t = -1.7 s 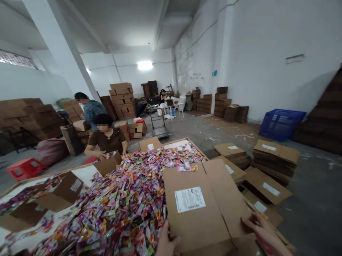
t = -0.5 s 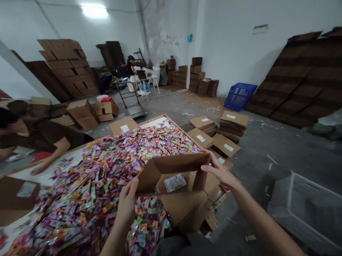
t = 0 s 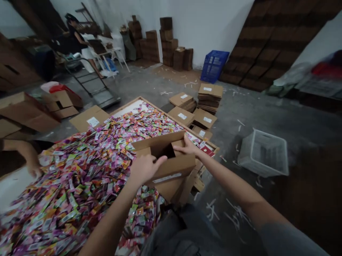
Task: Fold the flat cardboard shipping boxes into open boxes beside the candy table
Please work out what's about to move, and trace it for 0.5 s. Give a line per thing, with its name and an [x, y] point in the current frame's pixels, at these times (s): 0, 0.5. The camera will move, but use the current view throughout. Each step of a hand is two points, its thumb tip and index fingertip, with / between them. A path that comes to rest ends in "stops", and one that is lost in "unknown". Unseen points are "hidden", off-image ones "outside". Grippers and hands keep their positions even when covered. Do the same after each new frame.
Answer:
left hand: [164, 157]/[154, 170] [164, 151]/[153, 133]
right hand: [173, 147]/[175, 131] [183, 155]/[185, 138]

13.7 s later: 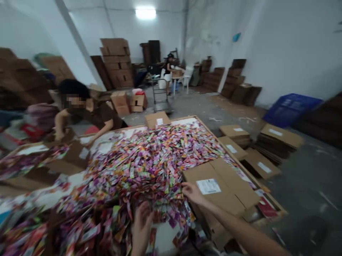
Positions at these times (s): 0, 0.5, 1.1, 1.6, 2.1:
brown cardboard box with white label: [219, 188] [224, 188] [232, 187] [235, 185] [226, 177]

